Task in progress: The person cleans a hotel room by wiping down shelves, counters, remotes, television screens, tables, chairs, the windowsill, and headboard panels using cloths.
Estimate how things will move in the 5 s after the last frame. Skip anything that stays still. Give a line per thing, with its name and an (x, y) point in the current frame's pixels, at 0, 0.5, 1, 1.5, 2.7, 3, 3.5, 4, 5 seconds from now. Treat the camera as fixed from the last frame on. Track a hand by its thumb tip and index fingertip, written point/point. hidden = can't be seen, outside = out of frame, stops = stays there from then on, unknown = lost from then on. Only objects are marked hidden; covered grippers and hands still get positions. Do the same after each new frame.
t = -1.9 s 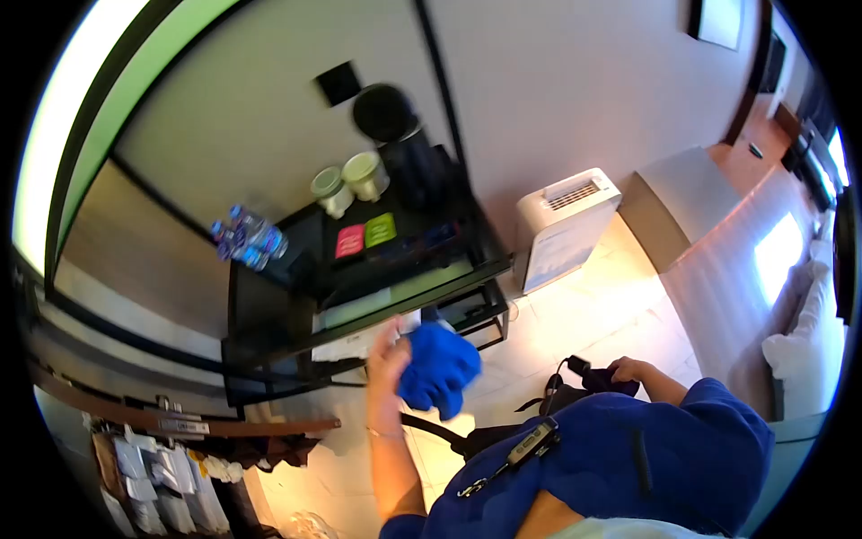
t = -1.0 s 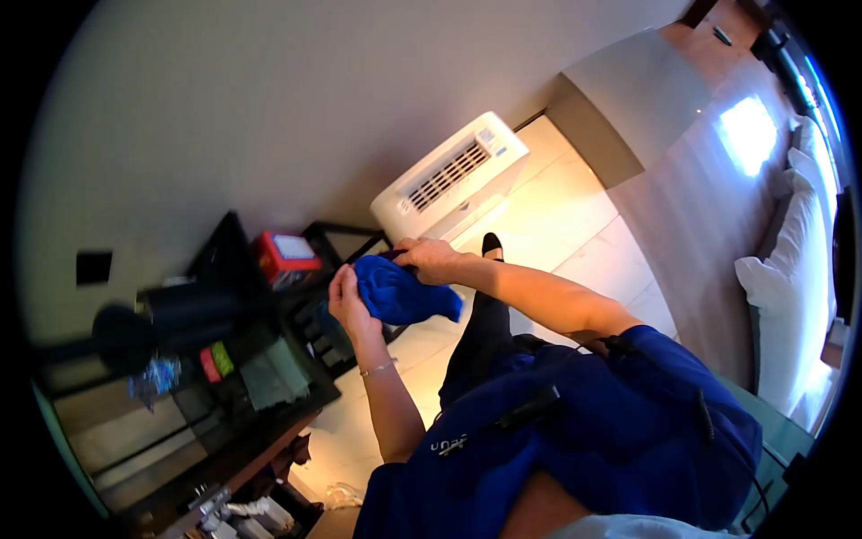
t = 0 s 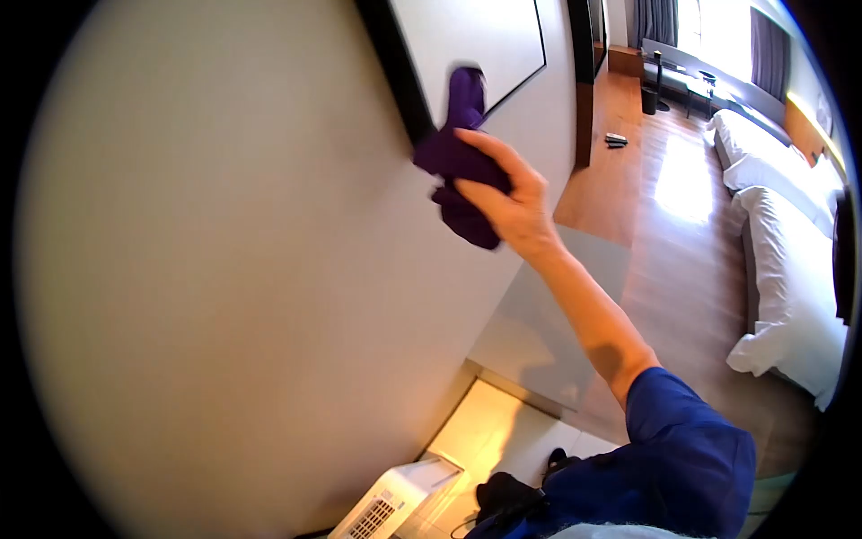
blue cloth: (393, 478) (435, 283) (425, 217) (439, 317) (547, 267) (591, 265) (566, 245) (566, 251) (603, 176)
purple cloth: (462, 168) (462, 159) (548, 133) (554, 236) (583, 260) (614, 258) (609, 240) (558, 207) (613, 160)
left hand: (416, 508)/(415, 511) (410, 272)/(394, 270) (395, 170)/(367, 174) (434, 295)/(415, 307) (541, 264)/(534, 264) (593, 270)/(591, 270) (580, 247)/(563, 248) (580, 253)/(559, 251) (616, 177)/(603, 175)
right hand: (435, 188)/(428, 143) (476, 132)/(471, 125) (565, 126)/(562, 123) (543, 251)/(539, 242) (600, 262)/(588, 257) (621, 258)/(613, 262) (619, 245)/(611, 243) (567, 205)/(559, 205) (610, 160)/(607, 157)

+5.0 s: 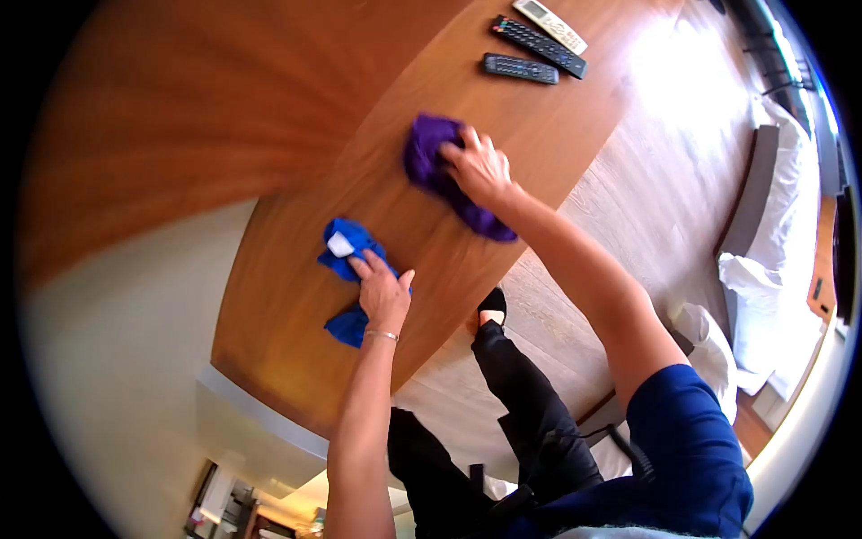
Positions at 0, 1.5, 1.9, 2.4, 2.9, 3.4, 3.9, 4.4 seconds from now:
blue cloth: (353, 269) (570, 121) (563, 102) (608, 96) (583, 61) (543, 233) (546, 58) (551, 66)
purple cloth: (447, 168) outside outside outside outside (490, 127) outside (592, 148)
white remote control: (550, 24) (557, 1) outside outside (549, 12) (467, 205) (515, 7) (519, 5)
long black remote with colored buttons: (539, 46) (539, 46) (539, 46) (539, 46) (516, 34) (467, 232) (472, 9) (478, 6)
short black remote: (520, 67) (528, 83) (545, 67) (554, 49) (534, 15) (516, 9) (496, 3) outside
left hand: (408, 272)/(360, 250) (535, 84)/(526, 94) (527, 73)/(494, 54) (580, 61)/(574, 74) (551, 33)/(496, 39) (492, 195)/(442, 223) (525, 20)/(460, 11) (527, 19)/(462, 7)
right hand: (437, 164)/(432, 141) (576, 9)/outside (586, 7)/outside (586, 8)/outside (572, 30)/(557, 9) (489, 143)/(475, 148) outside (622, 173)/(601, 164)

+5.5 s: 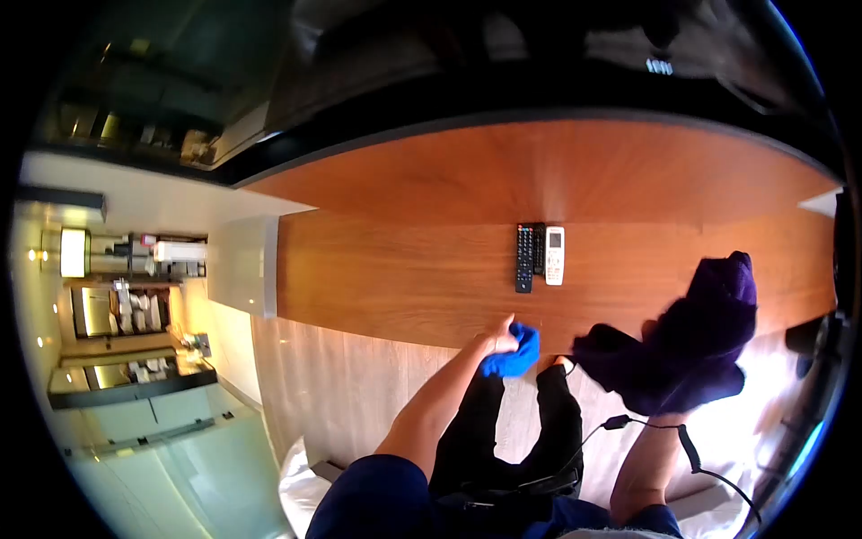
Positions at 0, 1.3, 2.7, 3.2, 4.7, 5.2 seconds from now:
blue cloth: (513, 352) (407, 387) (493, 168) (459, 220) hidden (835, 253)
purple cloth: (680, 344) (688, 182) (800, 283) hidden (705, 494) (760, 399)
left hand: (511, 355)/(510, 329) (407, 371)/(411, 356) (462, 174)/(423, 118) (490, 163)/(455, 115) unknown
right hand: (683, 346)/(688, 302) (498, 117)/(567, 114) (834, 289)/(834, 278) unknown

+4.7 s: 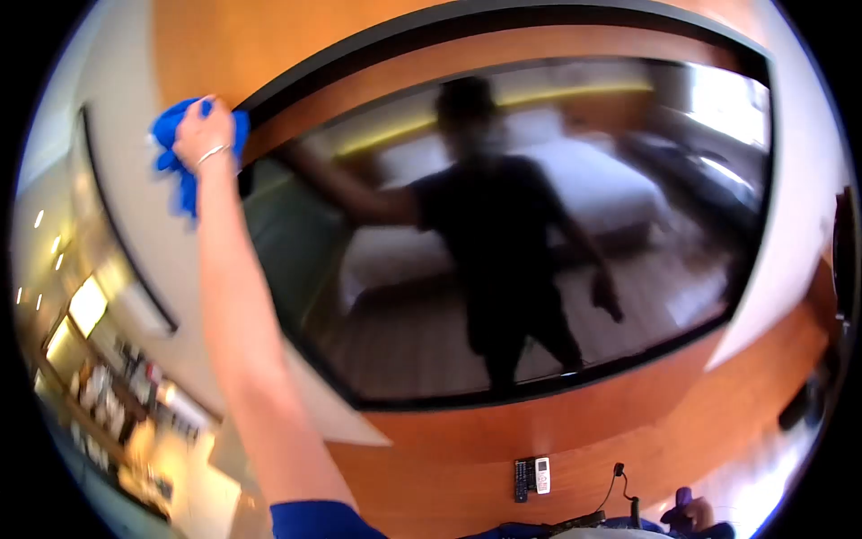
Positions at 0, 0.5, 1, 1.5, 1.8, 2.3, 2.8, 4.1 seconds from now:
blue cloth: (189, 146) (548, 401) (669, 454) (568, 514) (629, 497) (691, 419) (701, 403) (770, 318)
purple cloth: (681, 509) (707, 450) (718, 408) (723, 378) (687, 406) (706, 375) (738, 425) (776, 291)

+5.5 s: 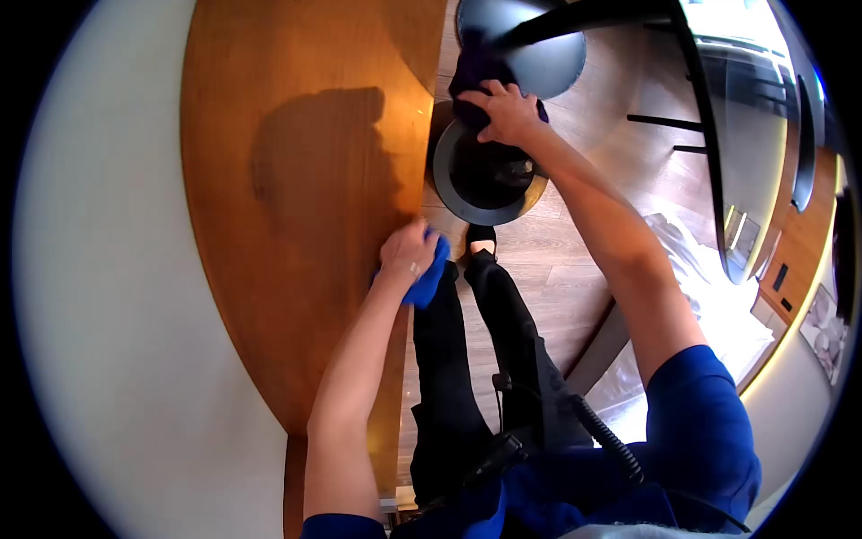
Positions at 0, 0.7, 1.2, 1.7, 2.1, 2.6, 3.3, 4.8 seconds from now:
blue cloth: (424, 274) (475, 301) (422, 245) (440, 436) hidden hidden hidden hidden
purple cloth: (488, 92) (536, 238) (556, 200) (669, 534) hidden hidden hidden hidden
black round trash bin: (488, 164) (484, 195) (484, 207) (462, 222) (462, 222) (462, 222) hidden hidden
left hand: (446, 213)/(427, 217) (469, 240)/(437, 241) (458, 197)/(435, 221) (414, 389)/(418, 395) unknown
right hand: (484, 120)/(464, 84) (531, 210)/(535, 193) (529, 227)/(533, 217) (667, 516)/(636, 473) unknown

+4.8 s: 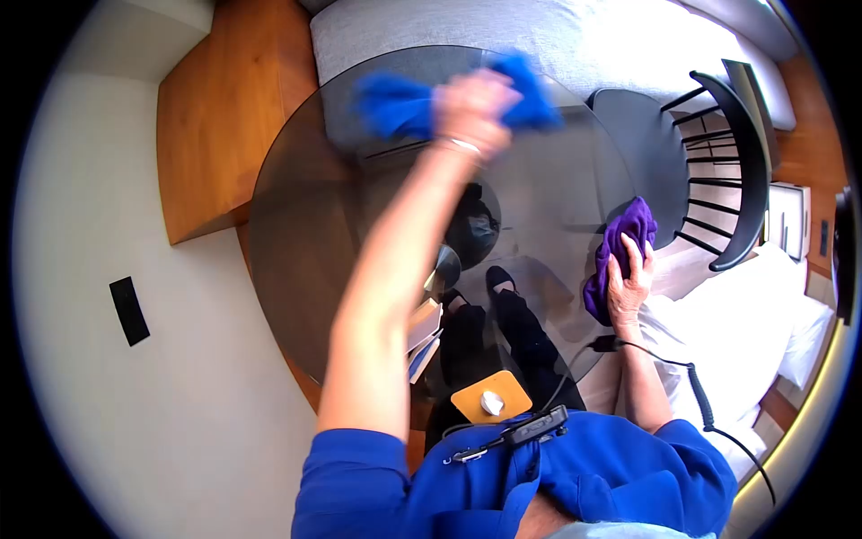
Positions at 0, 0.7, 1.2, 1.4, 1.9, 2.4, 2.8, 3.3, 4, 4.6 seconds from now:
blue cloth: (451, 101) (324, 351) (309, 294) (371, 243) (352, 361) (345, 383) stops
purple cloth: (620, 256) (410, 198) (607, 251) (598, 282) stops
blue sign card on wooden base: (424, 353) (424, 353) (424, 353) (424, 353) (424, 353) (431, 335) (388, 220) (380, 155) hidden hidden
white sign card on wooden base: (423, 323) (423, 323) (423, 323) (423, 323) (412, 330) (457, 228) (475, 131) stops
black tissue box with wooden lid: (492, 400) (492, 400) (492, 400) (492, 400) (492, 400) (492, 400) (492, 400) (485, 402) (480, 371) (470, 345)
left hand: (494, 126)/(503, 111) (340, 368)/(321, 365) (330, 292)/(306, 284) (392, 248)/(389, 232) (375, 377)/(356, 371) (433, 387)/(401, 362) (390, 264)/(376, 264) (362, 204)/(348, 208) (363, 160)/(354, 166) (407, 311)/(380, 281)
right hand: (613, 254)/(627, 234) (399, 221)/(385, 204) (592, 270)/(589, 242) (570, 296)/(564, 264) (441, 328)/(413, 319) (476, 229)/(458, 207) (520, 165)/(518, 113) (520, 416)/(467, 381) (506, 394)/(482, 320) (471, 392)/(466, 297)

